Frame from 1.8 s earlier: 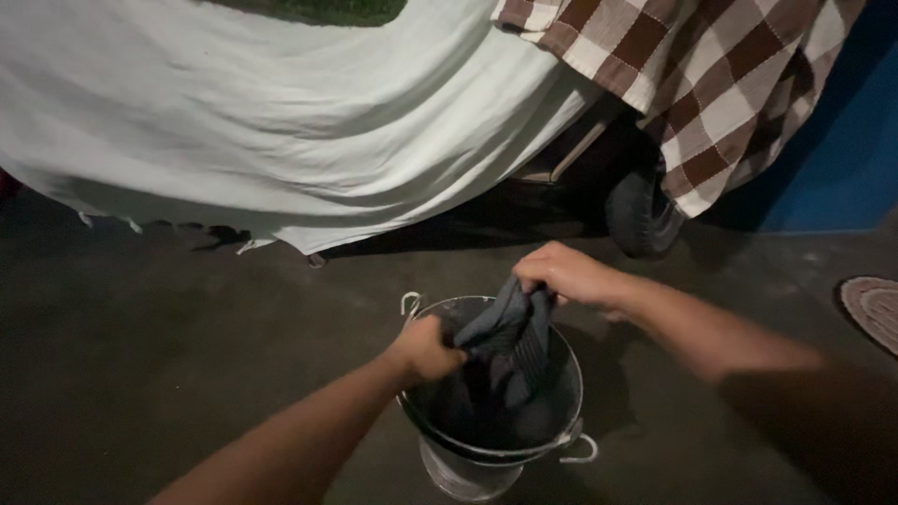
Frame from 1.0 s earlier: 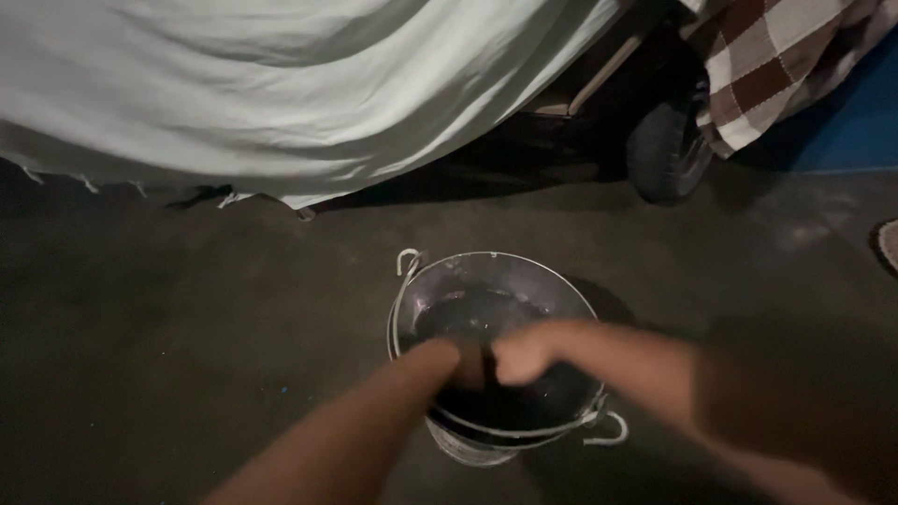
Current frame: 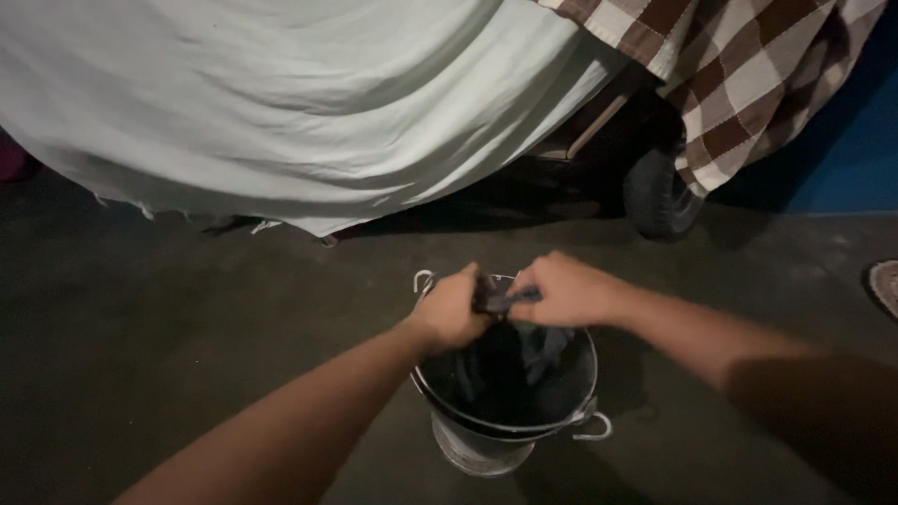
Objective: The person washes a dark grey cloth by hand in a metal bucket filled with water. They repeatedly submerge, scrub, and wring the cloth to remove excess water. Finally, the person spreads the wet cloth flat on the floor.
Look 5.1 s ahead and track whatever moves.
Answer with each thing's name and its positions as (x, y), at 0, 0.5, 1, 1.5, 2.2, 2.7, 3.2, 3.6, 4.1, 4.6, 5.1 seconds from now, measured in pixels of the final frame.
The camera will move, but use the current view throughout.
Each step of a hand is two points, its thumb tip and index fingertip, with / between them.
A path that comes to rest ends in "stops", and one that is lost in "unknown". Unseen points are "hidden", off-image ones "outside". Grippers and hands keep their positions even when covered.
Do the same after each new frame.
dark grey cloth: (512, 337) (531, 327) (511, 325) (513, 363) (507, 389) (513, 298) (502, 399) (509, 390) (500, 341) (495, 330) (512, 318)
left hand: (487, 322)/(484, 289) (493, 340)/(482, 314) (461, 300)/(452, 279) (483, 338)/(476, 328) (485, 402)/(483, 389) (501, 264)/(499, 253) (493, 417)/(494, 396) (487, 377)/(486, 372) (467, 351)/(463, 327) (484, 297)/(481, 295) (472, 349)/(461, 320)
right hand: (513, 317)/(515, 299) (531, 261)/(529, 266) (550, 291)/(548, 291) (512, 330)/(501, 309) (532, 390)/(528, 384) (548, 267)/(534, 265) (537, 412)/(548, 409) (515, 399)/(523, 368) (504, 291)/(501, 289) (491, 313)/(490, 299) (511, 252)/(505, 250)

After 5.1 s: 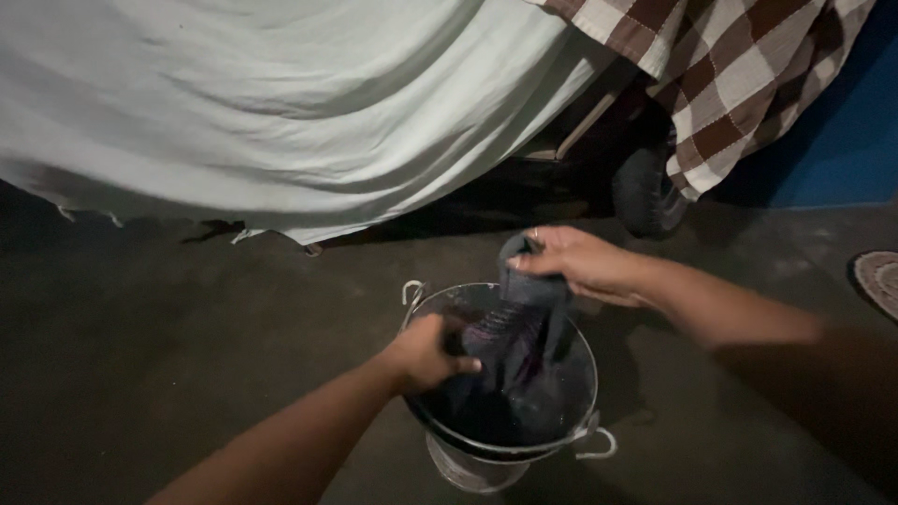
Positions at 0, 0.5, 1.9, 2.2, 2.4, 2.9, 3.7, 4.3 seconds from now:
dark grey cloth: (516, 334) (507, 400) (490, 347) (497, 340) (497, 337) (496, 380) (496, 410) (502, 289)
left hand: (476, 366)/(462, 335) (488, 405)/(479, 394) (440, 311)/(447, 308) (450, 323)/(446, 320) (451, 333)/(454, 312) (472, 339)/(471, 328) (495, 407)/(486, 407) (500, 218)/(490, 229)
right hand: (515, 267)/(508, 264) (526, 391)/(521, 390) (492, 336)/(498, 302) (505, 285)/(503, 287) (501, 287)/(494, 283) (504, 357)/(511, 345) (512, 410)/(509, 407) (525, 243)/(519, 244)

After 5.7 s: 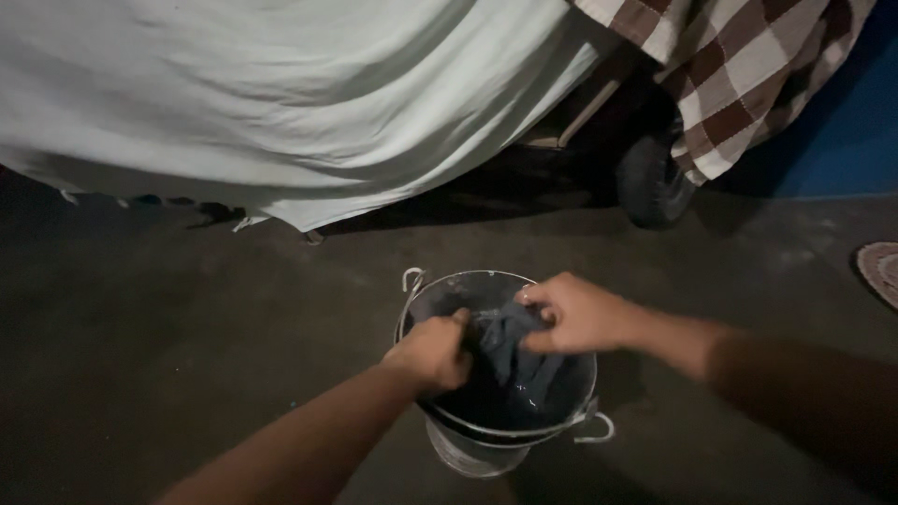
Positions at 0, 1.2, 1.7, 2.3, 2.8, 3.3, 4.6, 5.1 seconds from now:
dark grey cloth: (511, 351) (515, 360) (503, 420) (513, 379) (506, 339) (529, 330) (524, 296) (526, 345)
left hand: (464, 359)/(462, 310) (505, 309)/(491, 302) (483, 432)/(485, 424) (465, 374)/(464, 356) (506, 303)/(512, 246) (500, 333)/(499, 317) (470, 325)/(478, 296) (495, 297)/(496, 279)
right hand: (522, 346)/(514, 327) (512, 314)/(508, 312) (528, 428)/(540, 420) (539, 372)/(502, 365) (512, 334)/(525, 315) (510, 285)/(513, 282) (549, 198)/(538, 206) (529, 324)/(511, 293)

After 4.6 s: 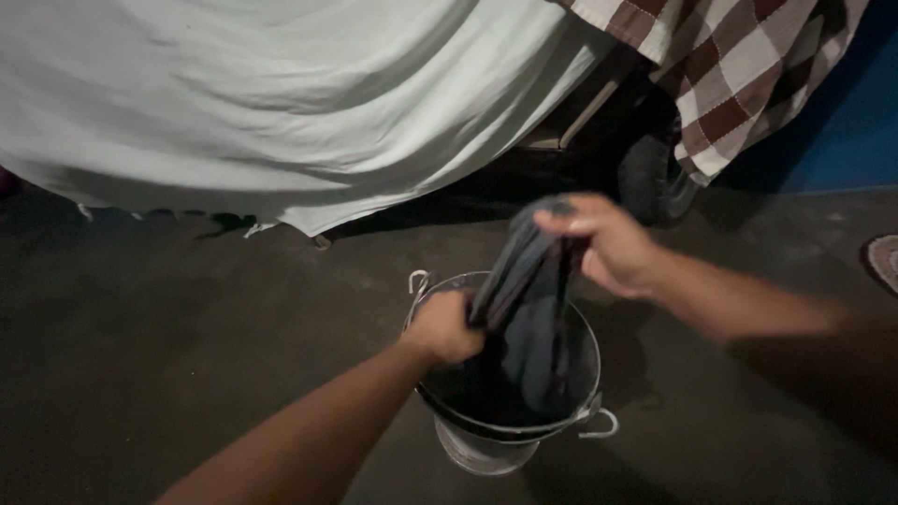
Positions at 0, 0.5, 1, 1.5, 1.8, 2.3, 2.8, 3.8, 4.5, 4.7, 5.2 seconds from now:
dark grey cloth: (526, 309) (529, 355) (523, 382) (523, 441) (529, 413) (531, 268) (530, 358) (540, 351) (534, 351) (541, 351) (542, 342)
left hand: (475, 337)/(484, 309) (499, 309)/(500, 292) (482, 377)/(482, 371) (514, 448)/(514, 428) (500, 424)/(506, 407) (508, 249)/(526, 222) (472, 342)/(465, 332) (488, 360)/(485, 348) (526, 293)/(512, 285) (542, 321)/(523, 294) (519, 305)/(517, 281)
right hand: (546, 216)/(537, 223) (531, 335)/(515, 306) (533, 350)/(506, 338) (554, 437)/(568, 430) (546, 424)/(541, 395) (568, 237)/(553, 218) (539, 358)/(537, 336) (539, 290)/(532, 287) (528, 347)/(533, 289) (540, 335)/(535, 313) (533, 337)/(538, 280)

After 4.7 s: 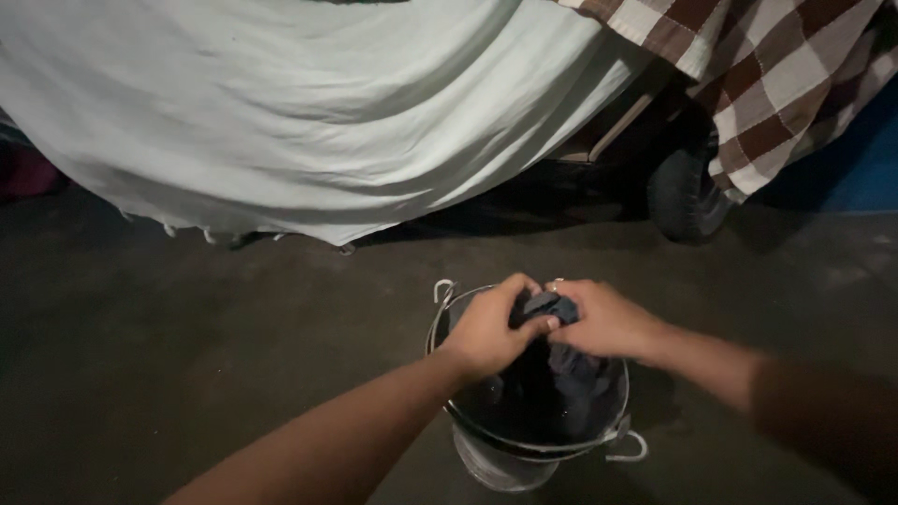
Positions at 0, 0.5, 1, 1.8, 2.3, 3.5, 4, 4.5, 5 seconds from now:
dark grey cloth: (550, 353) (552, 345) (536, 222) (533, 335) (518, 275) (510, 436) (505, 381) (496, 322) (514, 349)
left hand: (553, 324)/(534, 297) (530, 308)/(528, 284) (568, 295)/(550, 272) (501, 298)/(501, 270) (506, 199)/(492, 169) (501, 441)/(505, 415) (486, 374)/(480, 361) (499, 269)/(466, 233) (487, 335)/(523, 303)
right hand: (549, 337)/(545, 316) (542, 340)/(547, 283) (562, 149)/(563, 122) (567, 326)/(565, 301) (553, 368)/(554, 353) (537, 438)/(537, 432) (519, 382)/(513, 374) (491, 318)/(492, 282) (493, 356)/(478, 360)

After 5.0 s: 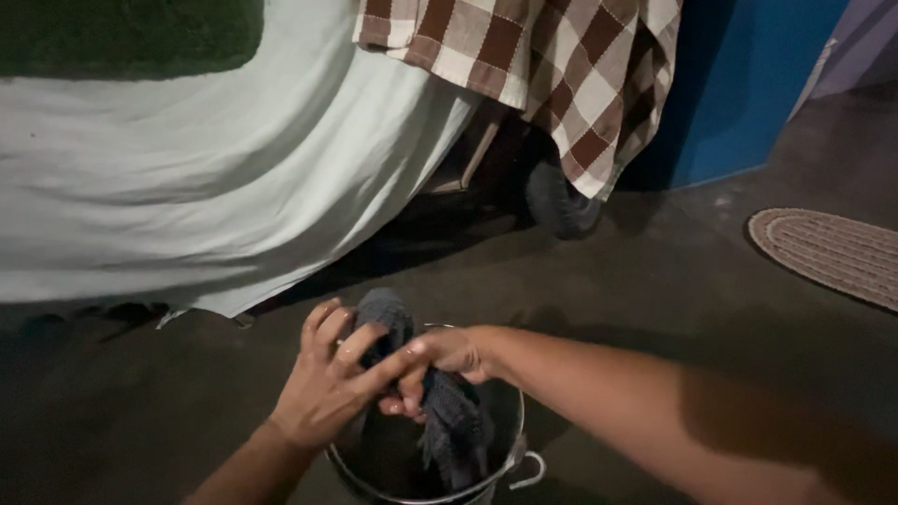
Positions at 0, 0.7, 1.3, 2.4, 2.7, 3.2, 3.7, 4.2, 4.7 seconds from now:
dark grey cloth: (428, 386) (450, 400) (435, 384) (448, 411) (446, 402) (411, 390) (415, 391) (413, 358) (413, 347)
left hand: (398, 378)/(419, 341) (396, 357)/(394, 354) (407, 386)/(401, 375) (397, 358)/(404, 330) (364, 382)/(374, 355) (382, 403)/(371, 401) (422, 406)/(427, 397) (401, 372)/(398, 363) (397, 363)/(385, 357)
right hand: (412, 396)/(400, 403) (416, 395)/(426, 384) (437, 384)/(428, 359) (428, 406)/(395, 416) (419, 417)/(413, 363) (433, 385)/(384, 332) (425, 385)/(371, 355) (438, 359)/(394, 328) (437, 349)/(406, 330)

